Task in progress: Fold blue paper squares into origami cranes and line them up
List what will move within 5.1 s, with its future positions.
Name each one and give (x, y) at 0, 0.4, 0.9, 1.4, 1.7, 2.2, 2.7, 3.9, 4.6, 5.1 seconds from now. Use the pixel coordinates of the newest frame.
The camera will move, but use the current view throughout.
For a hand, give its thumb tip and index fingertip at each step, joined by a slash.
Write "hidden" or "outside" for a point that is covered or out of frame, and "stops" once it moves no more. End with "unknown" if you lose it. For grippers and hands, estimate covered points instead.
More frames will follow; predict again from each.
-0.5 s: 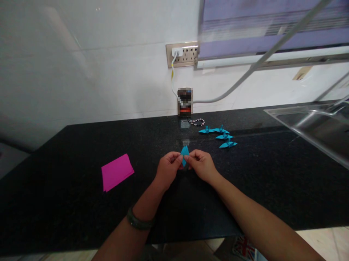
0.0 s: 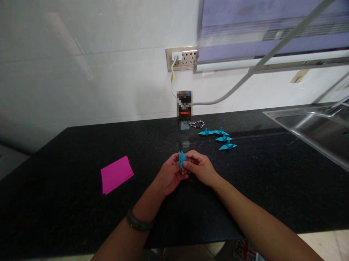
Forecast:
blue origami paper crane: (182, 159) (184, 158) (184, 158) (183, 160) (184, 160) (184, 161) (182, 159) (184, 160) (181, 167) (183, 169)
left hand: (186, 162)/(186, 158) (184, 159)/(184, 158) (184, 161)/(181, 156) (184, 162)/(183, 158) (185, 163)/(184, 160) (183, 164)/(183, 162) (183, 160)/(179, 154) (183, 160)/(184, 163) (184, 161)/(185, 166) (186, 164)/(187, 168)
right hand: (184, 163)/(183, 158) (185, 160)/(187, 158) (187, 159)/(189, 156) (187, 161)/(188, 160) (187, 163)/(186, 160) (188, 164)/(188, 163) (187, 160)/(185, 156) (185, 162)/(188, 164) (186, 162)/(185, 160) (189, 166)/(188, 164)

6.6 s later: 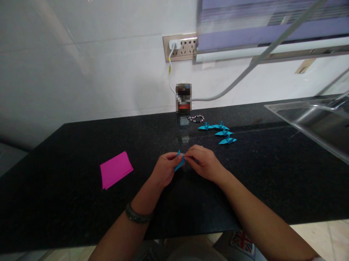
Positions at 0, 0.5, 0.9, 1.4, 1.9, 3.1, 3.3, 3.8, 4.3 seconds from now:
blue origami paper crane: (180, 161) (179, 159) (181, 157) (182, 154) (183, 154) (184, 156) (184, 155) stops
left hand: (184, 156)/(184, 156) (183, 155)/(181, 157) (183, 155)/(181, 153) (183, 155)/(182, 153) (183, 154)/(178, 152) (182, 158)/(182, 164) (181, 156)/(181, 162) stops
right hand: (188, 159)/(185, 160) (189, 161)/(186, 162) (188, 154)/(186, 160) (188, 154)/(187, 159) (187, 155)/(187, 159) (188, 155)/(188, 161) (188, 154)/(188, 159) (188, 154)/(189, 160) (189, 152)/(192, 160)

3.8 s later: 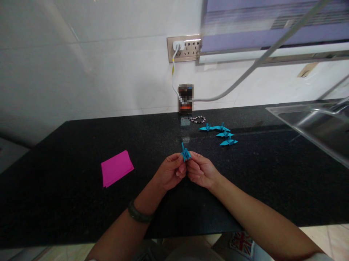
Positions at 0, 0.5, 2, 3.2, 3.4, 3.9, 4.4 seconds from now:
blue origami paper crane: (186, 154) (186, 153) (185, 154) (184, 148) (183, 149) (183, 148) (175, 150)
left hand: (183, 157)/(184, 162) (183, 156)/(183, 161) (180, 153)/(180, 159) (167, 143)/(179, 155) (176, 149)/(176, 155) (175, 149)/(175, 153) (172, 147)/(168, 154)
right hand: (190, 154)/(191, 161) (190, 152)/(194, 160) (191, 151)/(191, 158) (194, 148)/(194, 153) (193, 149)/(193, 153) (194, 147)/(198, 152) (197, 144)/(196, 149)

